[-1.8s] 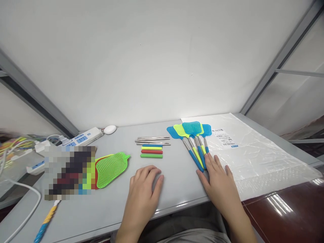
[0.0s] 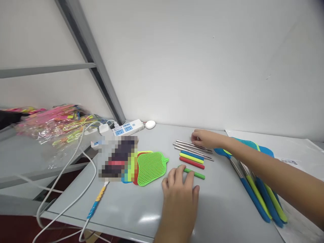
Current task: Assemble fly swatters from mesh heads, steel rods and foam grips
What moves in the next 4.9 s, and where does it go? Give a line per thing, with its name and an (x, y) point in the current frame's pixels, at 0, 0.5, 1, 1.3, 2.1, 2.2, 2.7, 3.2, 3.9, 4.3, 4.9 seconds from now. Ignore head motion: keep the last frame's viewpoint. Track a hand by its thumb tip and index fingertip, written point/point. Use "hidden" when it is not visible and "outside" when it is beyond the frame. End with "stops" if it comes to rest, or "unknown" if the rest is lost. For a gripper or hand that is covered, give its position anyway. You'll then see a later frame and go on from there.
green foam grip: (192, 172) (210, 180) (230, 172) (214, 215) (198, 169) (199, 168) (196, 166) (207, 179) (200, 171) (202, 175) (210, 179)
steel rod: (193, 144) (198, 140) (204, 136) (207, 133) (225, 163) (226, 163) (222, 165) (222, 178) (221, 172) (220, 180) (228, 178)
red foam grip: (192, 163) (192, 163) (195, 179) (190, 157) stops
left hand: (194, 187)/(195, 177) (201, 185)/(209, 185) (238, 179)/(219, 182) (229, 242)/(207, 233) (207, 171)/(203, 176) (206, 170)/(204, 173) (202, 168)/(203, 166) (210, 184)/(210, 175) (201, 168)/(209, 165) (203, 167)/(210, 166) (214, 184)/(219, 177)
right hand: (194, 143)/(194, 143) (195, 146)/(195, 145) (198, 147)/(198, 148) (207, 133)/(206, 137) (234, 165)/(232, 161) (234, 164)/(232, 160) (230, 166)/(229, 159) (225, 178)/(223, 170) (231, 171)/(230, 170) (227, 181)/(226, 182) (234, 176)/(230, 176)

